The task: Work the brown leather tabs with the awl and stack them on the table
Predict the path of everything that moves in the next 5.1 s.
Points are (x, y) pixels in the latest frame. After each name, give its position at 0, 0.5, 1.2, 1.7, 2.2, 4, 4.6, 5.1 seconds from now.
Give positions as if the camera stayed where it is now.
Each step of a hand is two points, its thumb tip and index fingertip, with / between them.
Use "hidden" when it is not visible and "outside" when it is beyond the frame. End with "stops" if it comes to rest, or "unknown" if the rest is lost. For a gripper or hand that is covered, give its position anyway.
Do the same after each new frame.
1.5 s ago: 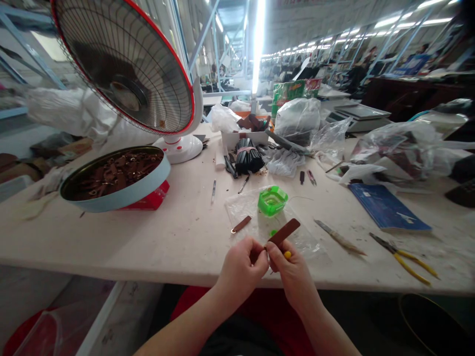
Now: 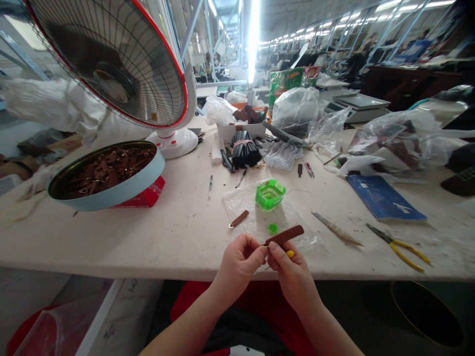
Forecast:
yellow-handled awl: (289, 254) (291, 246) (301, 223) (315, 238) (310, 251) (263, 243) (285, 259) (281, 257)
brown leather tab with metal ring: (285, 235) (275, 232) (259, 223) (272, 226) (277, 235) (240, 219) stops
brown leather tab with metal ring: hidden hidden hidden hidden hidden (216, 232) (282, 240) (274, 234)
left hand: (268, 248)/(259, 255) (261, 242)/(261, 248) (252, 227)/(249, 235) (265, 238)/(262, 247) (264, 248)/(261, 254) (188, 217)/(197, 217) (257, 262)/(251, 265) (256, 258)/(253, 264)
right hand: (271, 244)/(272, 252) (278, 233)/(276, 246) (299, 211)/(291, 218) (327, 220)/(306, 229) (307, 236)/(296, 244) (248, 239)/(236, 250) (264, 248)/(267, 259) (262, 247)/(264, 255)

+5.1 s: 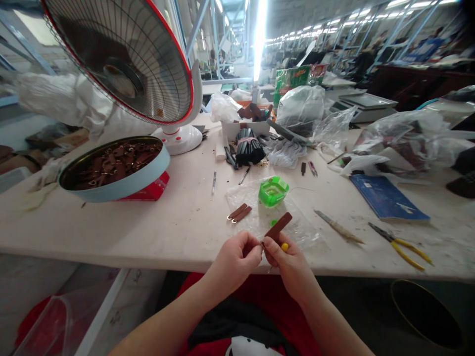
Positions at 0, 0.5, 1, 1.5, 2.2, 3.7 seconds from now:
yellow-handled awl: (284, 247) (286, 246) (290, 258) (288, 253) (304, 217) (297, 239)
brown leather tab with metal ring: (278, 226) (278, 229) (287, 239) (285, 237) (263, 215) (278, 228)
left hand: (260, 248)/(257, 254) (269, 253)/(258, 251) (267, 250)/(256, 254) (267, 246)/(264, 248) (255, 223)/(250, 227) (268, 241)/(265, 245)
right hand: (266, 238)/(267, 246) (267, 239)/(268, 246) (270, 244)/(268, 249) (270, 242)/(272, 255) (304, 204)/(293, 210) (279, 230)/(280, 245)

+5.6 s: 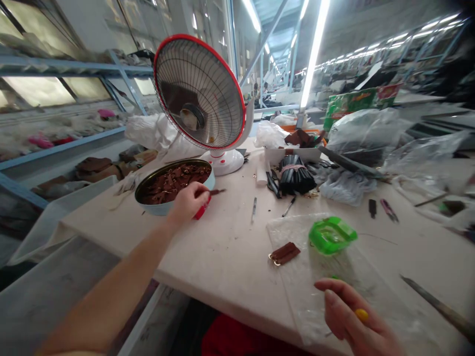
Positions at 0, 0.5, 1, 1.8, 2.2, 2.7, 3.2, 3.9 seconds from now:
yellow-handled awl: (360, 315) outside outside outside (393, 351) outside outside (400, 338)
brown leather tab with metal ring: (212, 193) (356, 292) (367, 306) (349, 301) (340, 297) (353, 296) (382, 321) (338, 288)
left hand: (209, 196)/(208, 194) (348, 329)/(334, 322) (345, 337)/(342, 347) outside/(349, 344) outside/(346, 344) outside/(342, 339) (380, 354)/(352, 342) (336, 315)/(331, 319)
right hand: (329, 292)/(316, 288) (359, 326)/(352, 331) (366, 331)/(362, 345) (361, 341)/(361, 349) (358, 338)/(357, 345) (360, 333)/(355, 337) (379, 346)/(373, 342) (374, 307)/(365, 326)

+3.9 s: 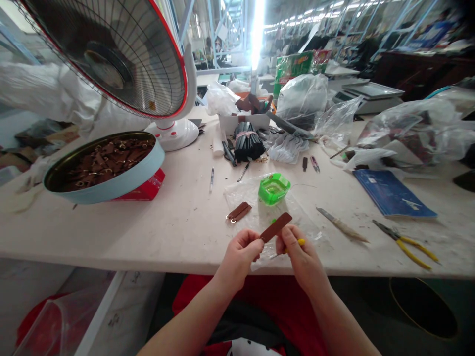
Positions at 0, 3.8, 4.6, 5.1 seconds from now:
brown leather tab with metal ring: (275, 227) (228, 207) stops

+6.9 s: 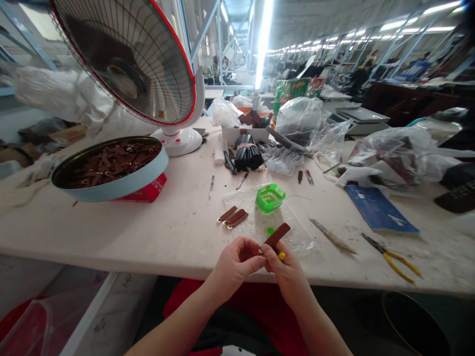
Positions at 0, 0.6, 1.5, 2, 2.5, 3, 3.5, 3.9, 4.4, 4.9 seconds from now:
yellow-handled awl: (281, 256) (293, 263) (280, 259) (302, 227) (310, 232) (312, 248) (297, 256) (296, 246) (292, 251) (275, 245)
brown leather tab with metal ring: (277, 235) (286, 243) (278, 240) (260, 227) (264, 230) (275, 235) (281, 235) (276, 233) (286, 238) (269, 235)
left hand: (268, 258)/(256, 255) (272, 253)/(261, 258) (267, 249)/(265, 254) (255, 235)/(253, 241) (257, 235)/(256, 239) (270, 245)/(266, 250) (273, 248)/(270, 249) (269, 247)/(263, 245) (273, 249)/(264, 253) (252, 240)/(247, 246)
right hand: (264, 244)/(264, 253) (275, 247)/(273, 260) (267, 244)/(270, 255) (304, 215)/(292, 219) (315, 219)/(299, 222) (329, 231)/(307, 235) (282, 244)/(280, 256) (279, 236)/(283, 251) (272, 243)/(274, 252) (261, 237)/(261, 246)

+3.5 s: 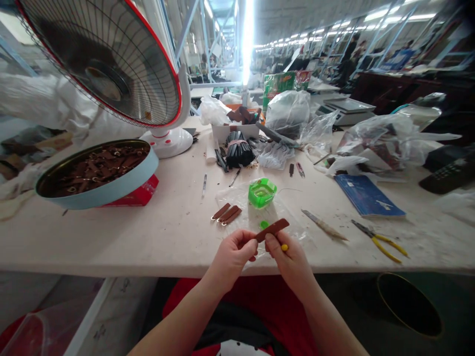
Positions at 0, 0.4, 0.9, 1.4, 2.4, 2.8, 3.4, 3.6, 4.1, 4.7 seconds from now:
yellow-handled awl: (284, 247) (283, 238) (280, 244) (264, 239) (257, 242) (254, 244) (281, 255) (281, 256) (279, 246) (278, 253)
brown leather tab with metal ring: (272, 229) (267, 228) (276, 232) (261, 230) (231, 218) stops
brown leather tab with metal ring: hidden hidden hidden hidden hidden (146, 153) (268, 230) (269, 230) (270, 224) (269, 229)
left hand: (260, 242)/(258, 243) (257, 241)/(252, 240) (261, 243)/(253, 247) (241, 236)/(238, 243) unknown
right hand: (269, 237)/(269, 249) (266, 230)/(272, 244) (260, 237)/(263, 246) (250, 233)/(252, 241) unknown

